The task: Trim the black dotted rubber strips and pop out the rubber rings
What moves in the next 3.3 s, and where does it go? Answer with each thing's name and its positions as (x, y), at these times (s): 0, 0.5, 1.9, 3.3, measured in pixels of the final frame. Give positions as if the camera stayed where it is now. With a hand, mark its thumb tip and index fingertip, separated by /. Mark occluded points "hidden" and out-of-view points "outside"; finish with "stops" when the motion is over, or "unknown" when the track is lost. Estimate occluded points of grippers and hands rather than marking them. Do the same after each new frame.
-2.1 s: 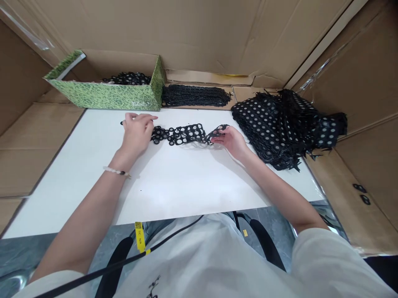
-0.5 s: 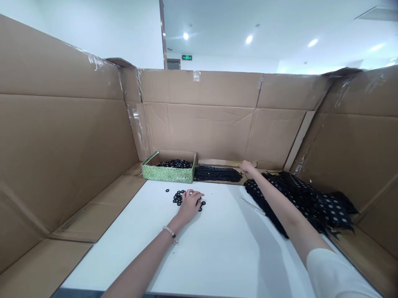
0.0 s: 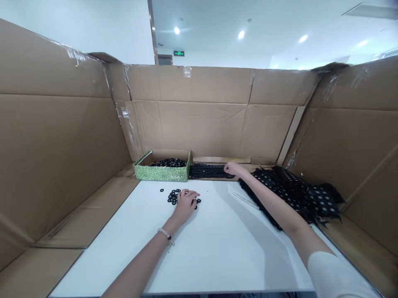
black perforated rubber lattice: hidden (213, 171) (214, 185) (186, 162)
left hand: (194, 200)/(200, 197) (194, 201)/(200, 198) (211, 163)/(208, 171) (182, 150)/(172, 154)
right hand: (221, 172)/(222, 170) (201, 174)/(202, 170) (209, 159)/(212, 159) (196, 206)/(187, 194)

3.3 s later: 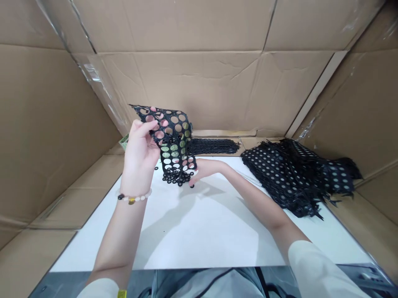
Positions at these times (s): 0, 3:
left hand: (162, 123)/(148, 129) (166, 162)/(175, 152)
right hand: (189, 187)/(179, 175) (270, 147)/(269, 143)

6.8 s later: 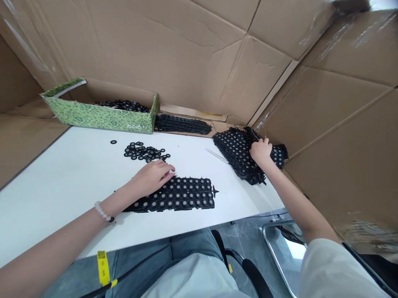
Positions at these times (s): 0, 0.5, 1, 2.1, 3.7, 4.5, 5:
black dotted rubber strip: (172, 195) (177, 203) stops
black dotted rubber strip: (246, 153) (259, 108) (188, 175) hidden (14, 197) stops
white pen-shaped trimming knife: (216, 155) (216, 155) hidden hidden (205, 153) stops
left hand: (175, 173)/(173, 176) (179, 173)/(180, 167) (161, 169)/(169, 174) unknown
right hand: (254, 147)/(253, 147) (269, 102)/(267, 108) (203, 153)/(198, 160) (198, 161)/(194, 162) (207, 156)/(205, 157) stops

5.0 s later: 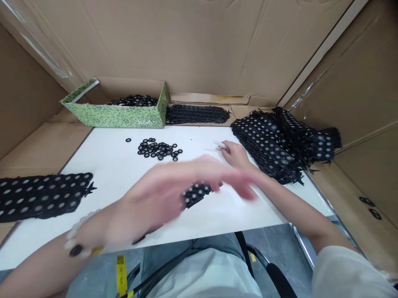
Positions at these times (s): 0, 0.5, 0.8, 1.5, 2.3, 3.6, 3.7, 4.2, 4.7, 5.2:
black dotted rubber strip: (193, 195) (177, 201) stops
white pen-shaped trimming knife: (221, 146) (212, 159) (215, 159) (243, 166) (239, 170) (237, 172) (238, 172) (237, 173) (237, 184) (235, 167)
right hand: (224, 149)/(220, 148) (212, 162)/(210, 167) (208, 168)/(209, 173) (231, 161)/(214, 167) (219, 166)/(216, 167) (214, 171)/(211, 171) (214, 171)/(211, 171) (214, 171)/(211, 171) (212, 174)/(208, 175) (210, 168)/(210, 166)

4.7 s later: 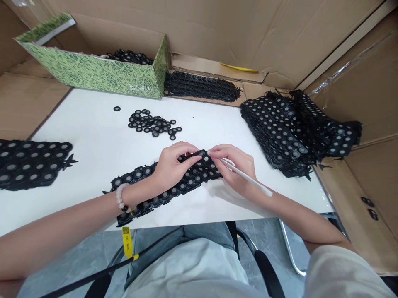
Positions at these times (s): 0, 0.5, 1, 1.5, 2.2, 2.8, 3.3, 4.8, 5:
white pen-shaped trimming knife: (243, 174) (243, 154) (246, 155) (245, 157) (246, 159) (245, 164) (242, 172) (239, 161) (236, 165)
left hand: (201, 156)/(201, 157) (204, 156)/(200, 151) (206, 158)/(197, 162) (205, 157)/(197, 159) (203, 154)/(198, 158) (202, 155)/(197, 159) (203, 157)/(201, 159) (201, 156)/(198, 138) (201, 156)/(198, 138)
right hand: (214, 159)/(209, 160) (213, 152)/(211, 150) (215, 153)/(213, 154) (214, 154)/(212, 155) (216, 155)/(215, 154) (216, 156)/(212, 157) (213, 160)/(208, 159) (212, 155)/(213, 156) (212, 156)/(211, 157)

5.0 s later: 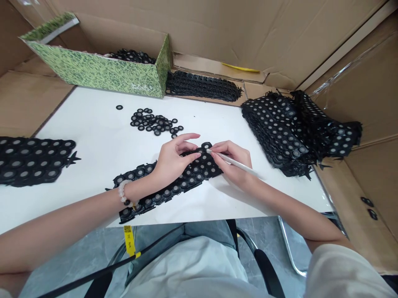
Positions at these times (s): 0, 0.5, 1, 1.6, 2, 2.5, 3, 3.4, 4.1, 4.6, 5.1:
white pen-shaped trimming knife: (236, 164) (240, 156) (240, 156) (233, 167) (241, 152) (244, 154) (245, 154) (243, 155) (241, 155) (243, 150) (239, 158)
left hand: (201, 154)/(199, 137) (200, 149)/(197, 137) (203, 158)/(202, 153) (202, 157)/(200, 136) (202, 152)/(197, 143) (200, 152)/(194, 148) (202, 155)/(201, 141) (201, 154)/(202, 138) (201, 152)/(200, 139) (202, 153)/(200, 147) (202, 164)/(194, 158)
right hand: (213, 154)/(212, 155) (213, 151)/(215, 153) (213, 154)/(217, 155) (209, 158)/(210, 159) (214, 149)/(220, 152) (215, 150)/(221, 153) (215, 149)/(220, 153) (213, 151)/(219, 154) (212, 150)/(218, 153) (214, 149)/(222, 153) (210, 158)/(218, 160)

